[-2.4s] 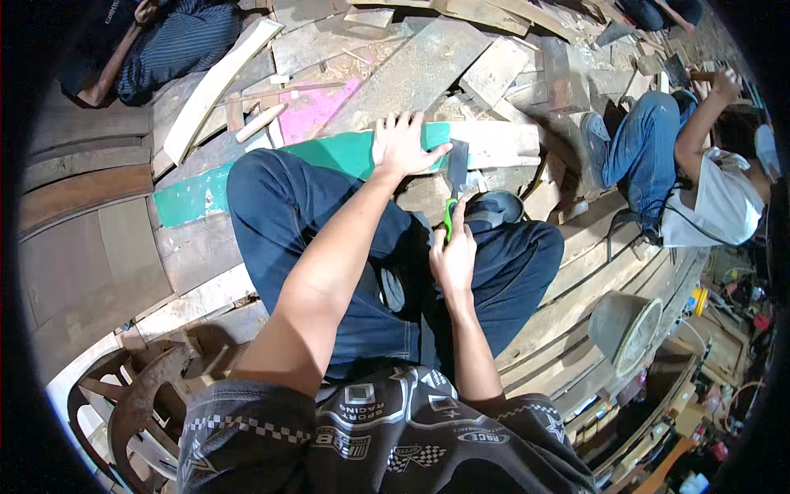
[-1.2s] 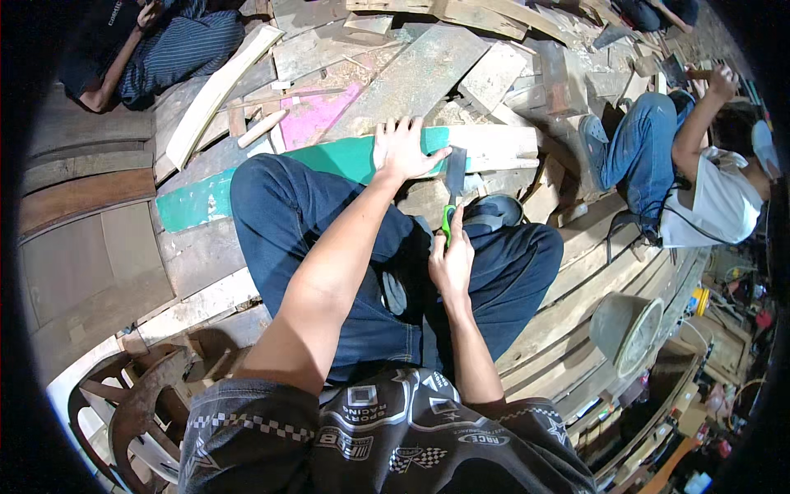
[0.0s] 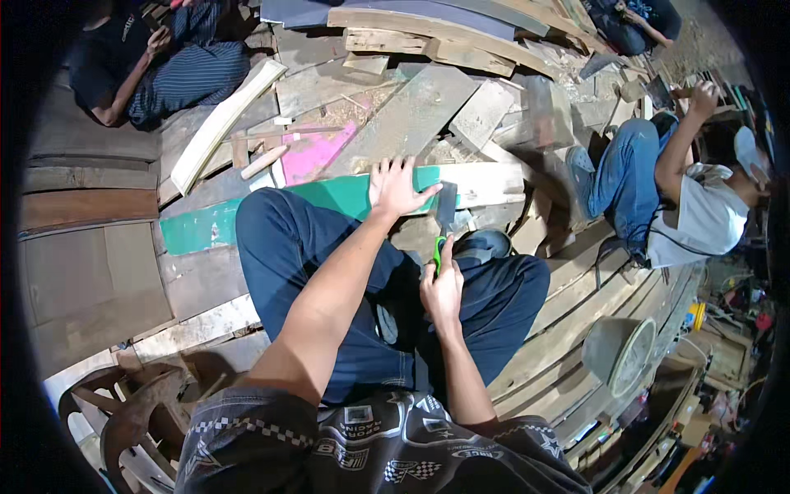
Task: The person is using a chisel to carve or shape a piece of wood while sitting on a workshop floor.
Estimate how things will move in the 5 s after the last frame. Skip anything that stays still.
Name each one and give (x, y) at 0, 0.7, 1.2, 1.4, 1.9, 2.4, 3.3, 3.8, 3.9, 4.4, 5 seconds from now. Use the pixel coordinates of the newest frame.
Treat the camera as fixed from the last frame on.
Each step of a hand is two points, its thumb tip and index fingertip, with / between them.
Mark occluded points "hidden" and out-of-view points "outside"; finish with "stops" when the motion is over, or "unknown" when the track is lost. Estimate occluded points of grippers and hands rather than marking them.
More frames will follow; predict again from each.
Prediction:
left hand: (438, 189)/(410, 156) (440, 189)/(410, 157) (431, 173)/(412, 158) (435, 193)/(424, 192) (449, 206)/(435, 212) (444, 201)/(433, 207) (451, 198)/(443, 208) (450, 202)/(441, 216) stops
right hand: (432, 265)/(452, 236) (436, 264)/(455, 235) (447, 261)/(458, 235) (447, 265)/(460, 236) (439, 253)/(458, 228) (437, 250)/(451, 231) (444, 268)/(462, 243) (444, 276)/(458, 250) stops

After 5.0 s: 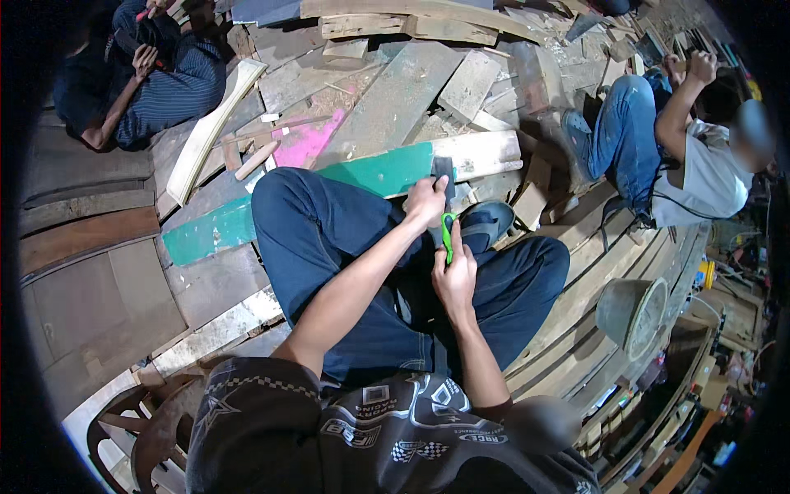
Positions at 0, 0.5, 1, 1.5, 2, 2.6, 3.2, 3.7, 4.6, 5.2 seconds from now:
green-handled chisel scraper: (447, 206) (446, 203) (446, 203) (447, 202) (447, 201) (446, 198) (443, 197) (447, 194) (464, 196) (461, 195)
right hand: (446, 251)/(458, 221) (445, 246)/(460, 216) (444, 248)/(459, 218) (446, 246)/(459, 217) (446, 246)/(459, 217) (446, 244)/(459, 214) (440, 239)/(456, 207) (447, 233)/(460, 207) (463, 234)/(475, 210) (462, 233)/(473, 207)

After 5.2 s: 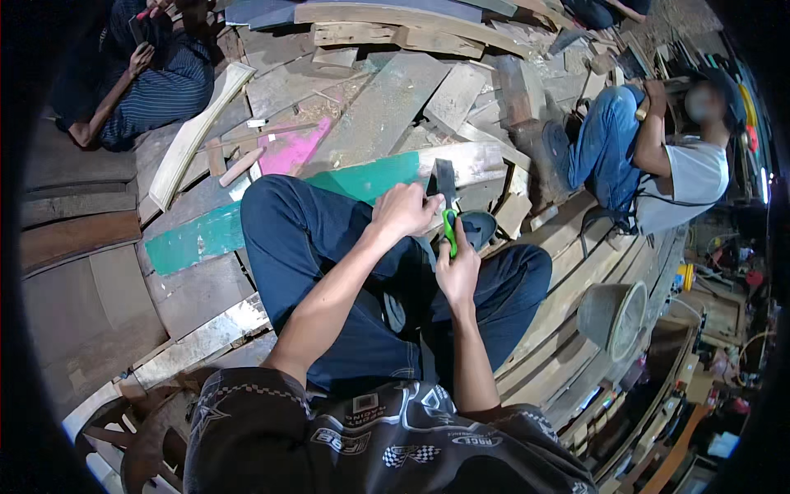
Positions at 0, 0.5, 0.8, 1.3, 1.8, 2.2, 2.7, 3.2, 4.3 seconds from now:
green-handled chisel scraper: (448, 205) (441, 213) (437, 214) (443, 210) (458, 203) stops
left hand: (441, 200)/(417, 208) (440, 197)/(419, 203) (435, 200)/(414, 215) (439, 190)/(437, 201) (451, 211)/(439, 188) (454, 229)/(452, 183) unknown
right hand: (449, 242)/(460, 217) (448, 255)/(457, 230) (442, 256)/(452, 230) (464, 246)/(463, 231) (487, 230)/(484, 232) (495, 218)/(497, 218) (494, 219)/(494, 219) (494, 220)/(492, 221) (488, 220)/(486, 221)

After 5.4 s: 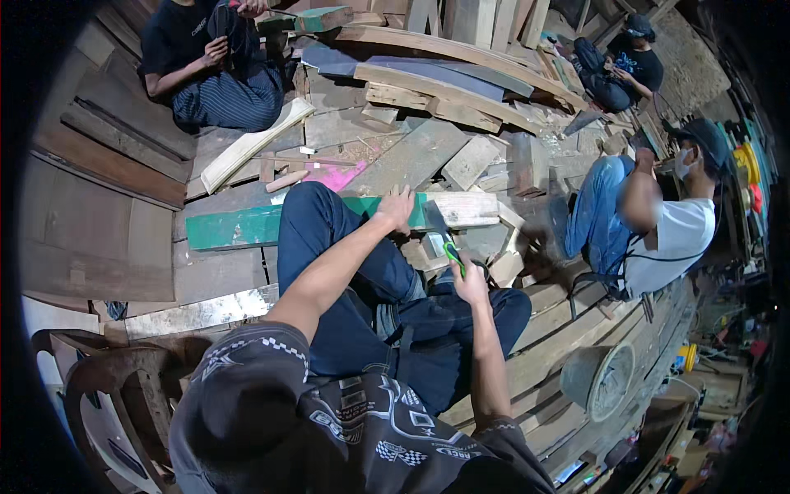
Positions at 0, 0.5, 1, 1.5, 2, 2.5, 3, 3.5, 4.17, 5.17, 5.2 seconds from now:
green-handled chisel scraper: (444, 237) (435, 255) (435, 252) (434, 259) (434, 246) (442, 257) (435, 261) (440, 259) (444, 259) (436, 261) (437, 258)
left hand: (405, 235)/(410, 191) (398, 244)/(412, 201) (403, 251)/(413, 204) (405, 257)/(416, 211) (403, 250)/(415, 205) (409, 255)/(422, 209) (403, 252)/(414, 205) (432, 218)/(417, 216) (442, 239)/(446, 247) (435, 239)/(431, 251) (435, 236)/(431, 249)
right hand: (454, 261)/(458, 256) (434, 281)/(446, 259) (434, 278)/(443, 260) (433, 287)/(443, 268) (434, 276)/(446, 258) (439, 282)/(450, 266) (432, 288)/(444, 269) (436, 296)/(449, 280) (447, 291)/(450, 284) (436, 289)/(442, 282) (436, 286)/(442, 279)

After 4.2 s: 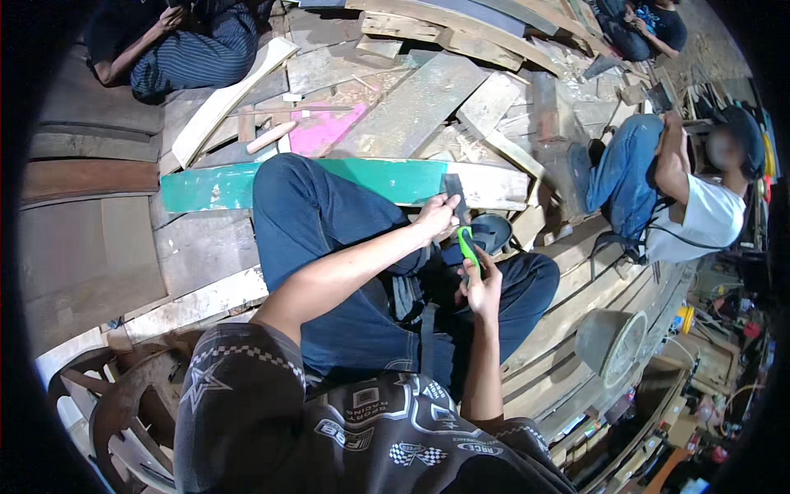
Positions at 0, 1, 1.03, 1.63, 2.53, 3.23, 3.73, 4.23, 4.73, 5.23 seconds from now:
green-handled chisel scraper: (463, 221) (454, 223) (455, 219) (455, 223) (456, 223) (453, 218) (455, 220) (452, 216) (452, 206) (453, 217)
left hand: (460, 197)/(464, 205) (451, 197)/(446, 208) (451, 193)/(446, 206) (453, 197)/(447, 208) (452, 196)/(449, 209) (451, 189)/(445, 206) (452, 194)/(445, 206) (449, 188)/(443, 197) (449, 177)/(445, 195) (449, 187)/(443, 200)
right hand: (469, 260)/(471, 249) (457, 259)/(462, 249) (457, 256)/(463, 246) (458, 260)/(465, 246) (458, 261)/(465, 250) (457, 257)/(462, 244) (458, 257)/(463, 244) (456, 251)/(461, 237) (455, 242)/(459, 231) (458, 252)/(461, 240)

